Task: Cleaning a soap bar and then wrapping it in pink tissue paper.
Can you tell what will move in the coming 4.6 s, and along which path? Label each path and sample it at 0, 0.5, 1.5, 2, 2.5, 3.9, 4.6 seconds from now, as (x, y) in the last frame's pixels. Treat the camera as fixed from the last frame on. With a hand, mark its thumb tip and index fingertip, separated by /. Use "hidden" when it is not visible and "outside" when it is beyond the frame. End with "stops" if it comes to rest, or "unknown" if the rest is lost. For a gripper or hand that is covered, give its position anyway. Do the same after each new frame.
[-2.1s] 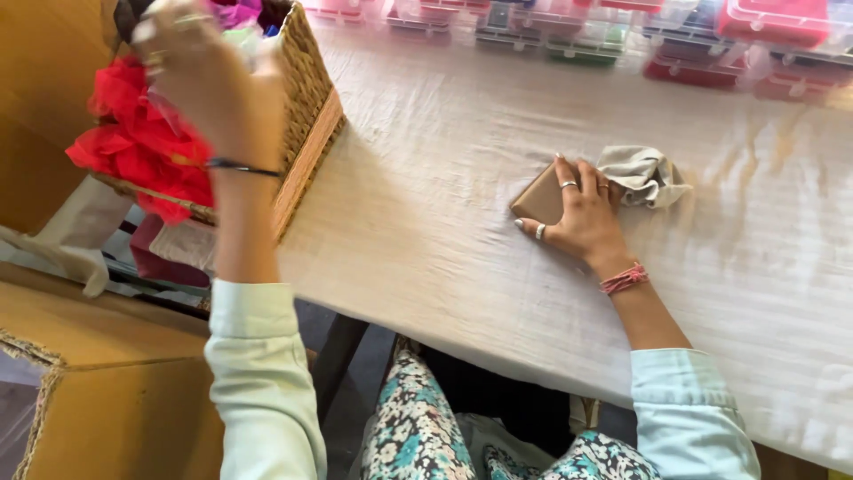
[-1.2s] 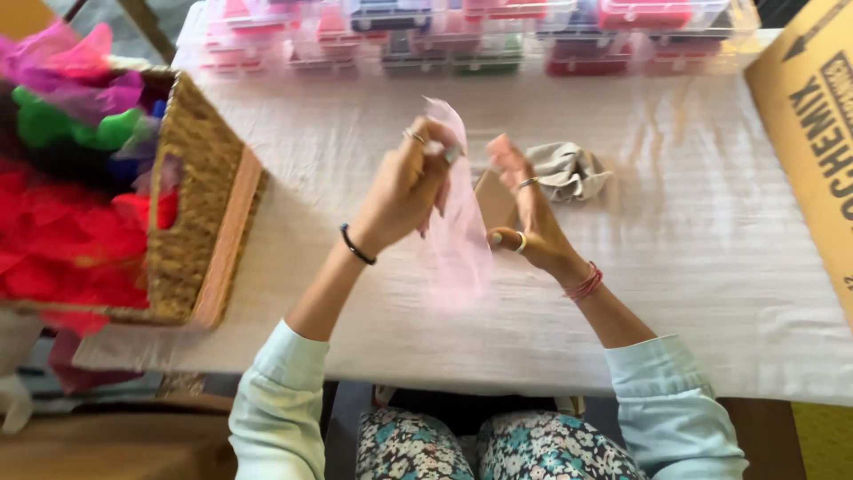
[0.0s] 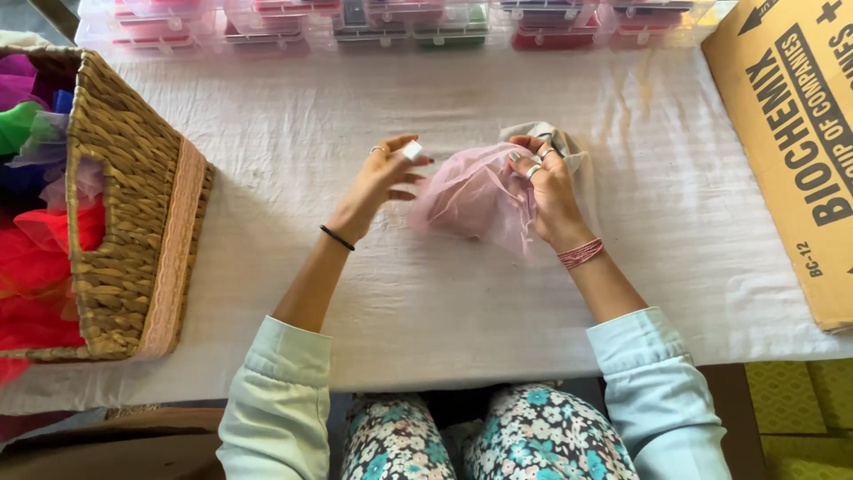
brown soap bar: (467, 207) (467, 207) (481, 191) (471, 190) (470, 193) (518, 143) (491, 160)
sheer pink tissue sheet: (473, 196) (479, 179) (415, 163) (393, 157) (392, 157) (398, 156) (433, 168)
left hand: (411, 151)/(412, 138) (454, 203)/(464, 197) (371, 177)/(368, 140) (344, 175)/(345, 141) (348, 173)/(347, 144) (446, 197)/(434, 203) (469, 193)/(473, 173)
right hand: (515, 156)/(514, 144) (531, 151)/(536, 136) (479, 188)/(483, 152) (458, 235)/(478, 155) (460, 239)/(478, 157) (528, 154)/(523, 128) (458, 206)/(517, 132)

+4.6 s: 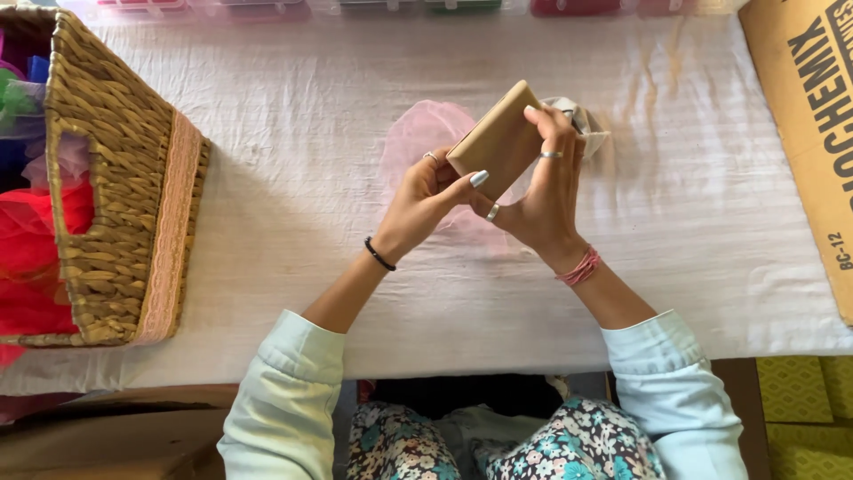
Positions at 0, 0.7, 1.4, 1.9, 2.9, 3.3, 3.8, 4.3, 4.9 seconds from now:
brown soap bar: (500, 141) (461, 181) (457, 167) (469, 175) (463, 162) (462, 158) (460, 174) stops
sheer pink tissue sheet: (433, 157) (433, 157) (453, 159) (453, 157) (452, 152) (457, 143) (467, 146) (477, 114) (462, 128)
left hand: (475, 176)/(479, 154) (431, 168)/(439, 170) (459, 227)/(447, 163) (413, 219)/(408, 167) (423, 223)/(419, 188) (450, 209)/(447, 206) (446, 139)/(434, 103) (438, 86)/(431, 63) (416, 84)/(420, 65)
right hand: (463, 190)/(530, 111) (467, 225)/(467, 143) (478, 206)/(459, 158) (471, 209)/(482, 148) (468, 197)/(481, 134) (472, 184)/(486, 126) (493, 127)/(503, 119) (520, 113)/(529, 75) (539, 107)/(551, 93)

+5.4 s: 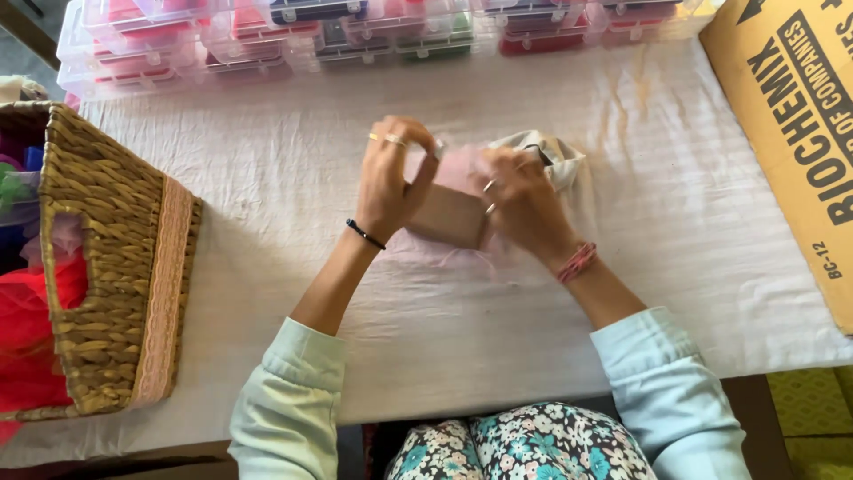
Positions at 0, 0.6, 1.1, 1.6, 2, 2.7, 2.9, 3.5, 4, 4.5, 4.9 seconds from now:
brown soap bar: (444, 216) (444, 212) (446, 215) (449, 209) (448, 192) stops
sheer pink tissue sheet: (450, 193) (449, 189) (442, 183) (443, 186) (455, 213) (454, 210) (452, 195) (455, 169) (454, 175) (458, 175) (450, 172)
left hand: (434, 152)/(426, 144) (447, 153)/(437, 140) (398, 133)/(382, 120) (453, 275)/(453, 269) (457, 296)/(464, 287) (447, 275)/(446, 233) (416, 232)/(415, 226) (404, 158)/(411, 168) (406, 165)/(395, 168) (407, 168)/(395, 170) (403, 167)/(394, 162)
right hand: (476, 196)/(464, 187) (444, 230)/(441, 210) (462, 252)/(448, 197) (463, 240)/(446, 191) (466, 224)/(444, 179) (489, 243)/(476, 227) (504, 217)/(493, 204) (494, 170)/(493, 162) (515, 171)/(513, 162) (455, 225)/(444, 216) (445, 210)/(444, 163)

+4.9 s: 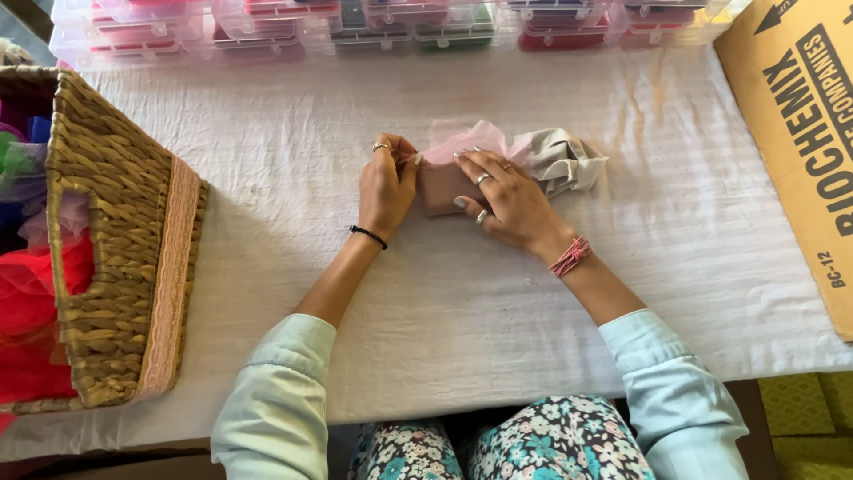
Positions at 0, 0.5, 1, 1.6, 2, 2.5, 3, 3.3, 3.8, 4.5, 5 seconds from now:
brown soap bar: (461, 185) (464, 192) (458, 226) (457, 229) (449, 229) (459, 221) (469, 222) (473, 223) (464, 220) stops
sheer pink tissue sheet: (464, 163) (466, 167) (443, 192) (448, 193) (440, 199) (440, 184) (456, 195) (462, 195) (468, 200) (465, 200) (452, 194)
left hand: (415, 155)/(406, 149) (415, 145)/(402, 156) (392, 145)/(380, 150) (447, 178)/(433, 160) (397, 196)/(387, 192) (460, 237)/(471, 210) (486, 256)/(462, 193) (472, 256)/(460, 194) (472, 255)/(453, 194) (472, 248)/(457, 192) (478, 250)/(470, 200)
right hand: (457, 201)/(459, 153) (457, 212)/(469, 160) (450, 262)/(456, 191) (441, 265)/(449, 197) (441, 262)/(447, 192) (445, 257)/(452, 198) (467, 247)/(463, 184) (475, 242)/(463, 182) (499, 188)/(502, 184) (457, 169)/(489, 137) (470, 172)/(471, 174)

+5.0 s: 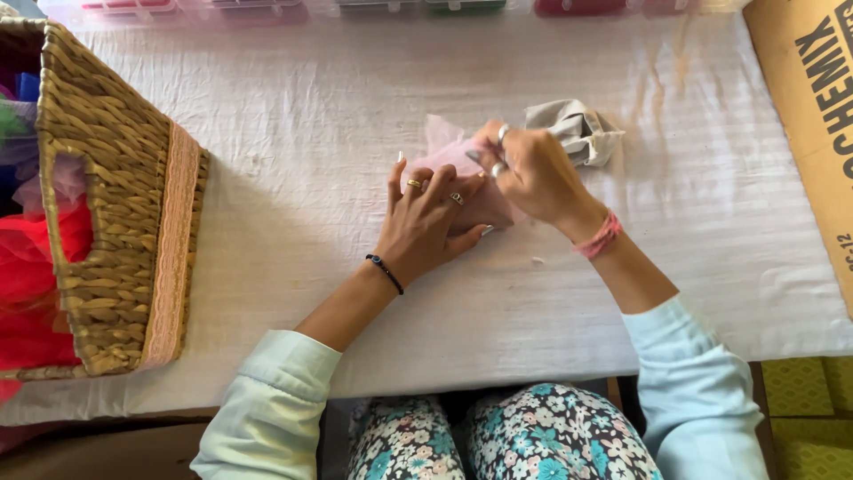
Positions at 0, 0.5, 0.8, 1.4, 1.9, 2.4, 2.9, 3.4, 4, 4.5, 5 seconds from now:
brown soap bar: (472, 201) (467, 205) (462, 206) (463, 204) (464, 198) (466, 192) (477, 203) (479, 202) (491, 204) (485, 193) (483, 192)
sheer pink tissue sheet: (460, 171) (469, 187) (465, 195) (463, 194) (459, 192) (463, 189) (479, 201) (479, 199) (494, 203) (486, 191) (484, 188)
left hand: (485, 231)/(479, 178) (478, 230)/(454, 179) (415, 199)/(418, 157) (432, 228)/(446, 183) (407, 157)/(405, 174) (446, 194)/(435, 180) (464, 226)/(481, 176) (467, 225)/(480, 192) (466, 221)/(472, 185) (466, 203)/(465, 171) (461, 196)/(470, 158)
right hand: (480, 148)/(481, 150) (484, 199)/(480, 183) (467, 239)/(471, 199) (469, 232)/(476, 206) (466, 227)/(477, 199) (472, 214)/(481, 176) (480, 224)/(492, 187) (495, 219)/(511, 201) (511, 219)/(509, 188) (520, 200)/(521, 197) (507, 196)/(517, 192)

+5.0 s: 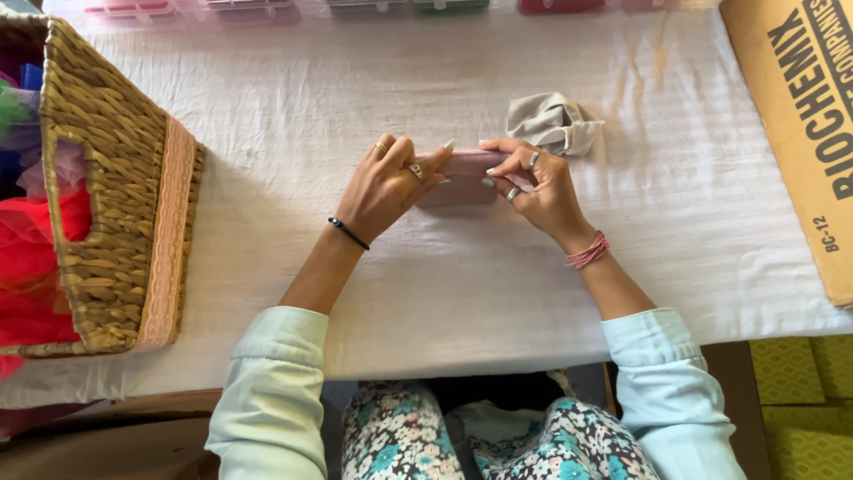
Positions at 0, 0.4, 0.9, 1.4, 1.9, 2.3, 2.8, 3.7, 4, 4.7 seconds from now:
brown soap bar: (464, 177) (469, 175) (460, 180) (459, 179) (463, 176) (465, 175) (472, 173) (466, 197) (462, 197) (454, 194)
sheer pink tissue sheet: (465, 173) (470, 171) (462, 176) (459, 175) (463, 171) (465, 171) (469, 168) (466, 193) (462, 193) (447, 186)
left hand: (443, 182)/(450, 144) (442, 188)/(451, 147) (443, 193)/(446, 147) (425, 177)/(429, 141) (420, 181)/(402, 180) (426, 174)/(410, 188) (439, 174)/(436, 169) (450, 198)/(437, 163) (454, 200)/(437, 159) (411, 177)/(420, 158)
right hand: (488, 181)/(497, 177) (481, 189)/(499, 177) (484, 178)/(501, 149) (482, 185)/(475, 157) (485, 180)/(481, 155) (485, 180)/(482, 152) (487, 178)/(492, 152) (481, 190)/(483, 174) (465, 180)/(459, 150) (463, 189)/(449, 162)

